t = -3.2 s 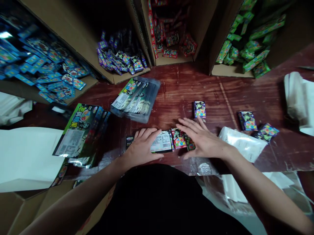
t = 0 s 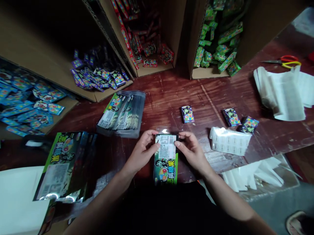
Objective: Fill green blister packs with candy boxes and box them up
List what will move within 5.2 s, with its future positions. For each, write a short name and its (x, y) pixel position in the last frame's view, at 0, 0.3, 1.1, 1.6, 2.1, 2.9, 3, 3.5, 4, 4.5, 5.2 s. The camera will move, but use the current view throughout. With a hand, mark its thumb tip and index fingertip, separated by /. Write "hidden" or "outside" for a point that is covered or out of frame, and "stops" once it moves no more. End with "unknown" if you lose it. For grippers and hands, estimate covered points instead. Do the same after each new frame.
green blister pack: (165, 159) (165, 159) (165, 164) (168, 161) (181, 158) (193, 157) (189, 155) (182, 156) (163, 156) (160, 151) (159, 167)
left hand: (159, 143)/(158, 135) (157, 135)/(157, 136) (162, 138)/(163, 138) (164, 135)/(163, 136) (184, 135)/(182, 135) (203, 142)/(203, 138) (196, 141)/(195, 135) (190, 141)/(188, 134) (160, 137)/(156, 125) (146, 155)/(143, 149) (152, 148)/(150, 141)
right hand: (177, 143)/(180, 134) (178, 140)/(181, 134) (173, 141)/(174, 139) (179, 141)/(177, 139) (237, 127)/(230, 122) (240, 134)/(234, 121) (227, 133)/(219, 119) (193, 135)/(189, 115) (178, 137)/(183, 115) (174, 136)/(188, 116) (170, 150)/(184, 125)

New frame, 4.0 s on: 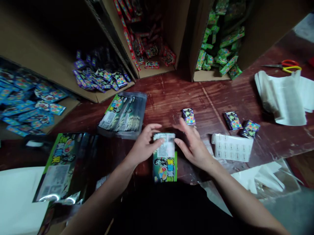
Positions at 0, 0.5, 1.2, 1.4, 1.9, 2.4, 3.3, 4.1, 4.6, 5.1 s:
green blister pack: (165, 159) (162, 154) (161, 170) (160, 173) (158, 175) (160, 176) hidden hidden hidden hidden
green blister pack: hidden hidden hidden hidden hidden hidden hidden (137, 135) (152, 155) (163, 144)
left hand: (162, 139)/(158, 127) (148, 158)/(144, 151) (154, 150)/(152, 144) (155, 152)/(156, 151) (155, 157)/(155, 153) (157, 156)/(156, 153) (57, 187)/(47, 173) (137, 132)/(131, 122) (156, 160)/(161, 145) (156, 140)/(158, 142)
right hand: (180, 140)/(186, 118) (176, 139)/(191, 119) (172, 153)/(187, 128) (170, 154)/(181, 127) (170, 152)/(178, 124) (163, 155)/(163, 152) (53, 131)/(61, 129) (146, 146)/(138, 142) (164, 150)/(165, 149) (162, 138)/(165, 136)

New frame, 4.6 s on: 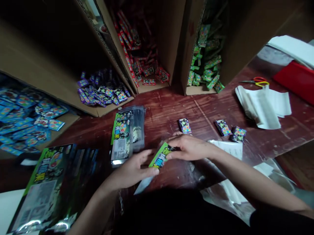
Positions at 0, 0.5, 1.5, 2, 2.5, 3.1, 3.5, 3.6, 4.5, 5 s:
green blister pack: (155, 164) (161, 154) (160, 156) stops
blue candy box: hidden hidden (34, 117) (127, 177) (181, 144) (180, 147) (177, 152) (177, 153) (178, 126) (172, 129)
purple candy box: (184, 126) (184, 126) (184, 126) (184, 126) (184, 126) (184, 126) (184, 126) (184, 126) (183, 124) (176, 128)
red candy box: hidden hidden (156, 74) (176, 130) (191, 153) (192, 142) (191, 148) (190, 148) (193, 122) (190, 120)
left hand: (160, 168)/(163, 154) (158, 150)/(160, 152) (50, 115)/(26, 103) (128, 181)/(121, 165) (180, 152)/(185, 135) (180, 157)/(181, 139) (177, 162)/(179, 143) (177, 164)/(178, 144) (181, 138)/(179, 112) (177, 139)/(174, 117)
right hand: (167, 157)/(167, 157) (164, 147)/(166, 146) (157, 77)/(159, 70) (177, 131)/(174, 119) (194, 161)/(188, 141) (203, 142)/(194, 135) (194, 141)/(187, 130) (195, 143)/(190, 129) (191, 134)/(187, 111) (212, 84)/(209, 81)

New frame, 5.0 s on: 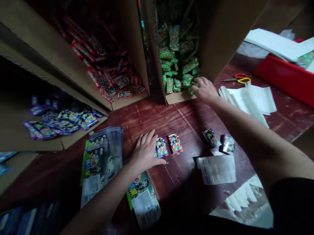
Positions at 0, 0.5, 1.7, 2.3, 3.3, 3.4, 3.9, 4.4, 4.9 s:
green blister pack: (143, 198) (143, 198) (143, 198) (143, 198) (143, 198) (143, 198) (143, 198) (143, 198) (134, 200)
blue candy box: (156, 150) hidden (144, 157) (147, 156) (142, 157) stops
purple candy box: (161, 147) (159, 148) (154, 150) stops
green candy box: (194, 90) (171, 153) (168, 148) (179, 126) (168, 147) (166, 149) (164, 143) (165, 147) (164, 148)
left hand: (164, 162)/(158, 135) (161, 158)/(159, 136) (151, 164)/(146, 138) (155, 164)/(153, 142) (140, 142)/(139, 129) (139, 152)/(139, 137) (163, 152)/(172, 131) (171, 137)/(164, 131) (127, 227)/(155, 204)
right hand: (195, 90)/(192, 87) (171, 148)/(170, 142) (172, 159)/(166, 144) (168, 142)/(171, 142) (180, 138)/(158, 137) (178, 144)/(157, 148) (180, 142)/(170, 125) (176, 151)/(172, 125) (164, 164)/(154, 138)

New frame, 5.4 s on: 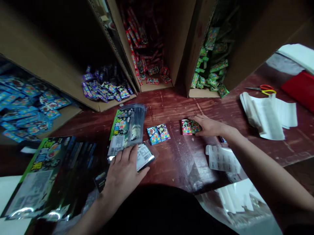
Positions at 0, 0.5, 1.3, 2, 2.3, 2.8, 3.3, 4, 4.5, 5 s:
green blister pack: (126, 167) (128, 183) (133, 175) (139, 170) (140, 169) (144, 166) (149, 162) (148, 159) (156, 157) (164, 146)
blue candy box: (154, 135) (152, 138) (161, 163) (168, 159) (168, 158) hidden hidden hidden hidden hidden
purple candy box: (163, 133) (161, 136) (167, 146) (173, 156) (173, 157) (170, 158) hidden hidden hidden hidden
red candy box: (186, 127) hidden hidden (180, 156) (179, 156) (175, 153) (170, 151) (169, 152) hidden hidden
green candy box: (195, 127) (176, 126) (180, 147) hidden hidden hidden (181, 151) (182, 151) (179, 150) (186, 140)
left hand: (145, 165)/(140, 146) (140, 189)/(137, 164) (146, 183)/(143, 160) (151, 178)/(149, 155) (152, 177)/(149, 155) (156, 176)/(153, 153) (161, 168)/(156, 148) (159, 167)/(157, 146) (167, 167)/(166, 144) (176, 156)/(171, 131)
right hand: (198, 133)/(188, 117) (158, 149)/(148, 132) (163, 180)/(150, 157) (178, 167)/(167, 156) (176, 167)/(166, 155) (172, 169)/(161, 154) (178, 163)/(168, 143) (185, 164)/(174, 136) (186, 160)/(173, 142) (190, 156)/(178, 132)

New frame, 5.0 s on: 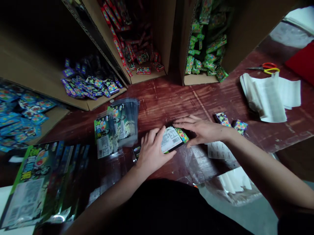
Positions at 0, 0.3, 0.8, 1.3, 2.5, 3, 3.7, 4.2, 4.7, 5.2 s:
green blister pack: (159, 142) (169, 143) (166, 157) (172, 158) (194, 168) (189, 163) (185, 165) (148, 136) (165, 168) (163, 164)
left hand: (173, 151)/(165, 126) (169, 136)/(158, 119) (157, 137)/(161, 136) (166, 135)/(166, 135) (211, 150)/(210, 151) (199, 143)/(199, 142) (189, 145)/(188, 141) (128, 132)/(118, 126) (156, 166)/(154, 160) (160, 157)/(157, 144)
right hand: (187, 151)/(172, 126) (178, 131)/(175, 118) (175, 143)/(175, 129) (180, 143)/(178, 133) (214, 135)/(212, 137) (225, 133)/(222, 123) (193, 145)/(191, 130) (193, 140)/(203, 126) (173, 143)/(179, 125) (171, 147)/(181, 133)

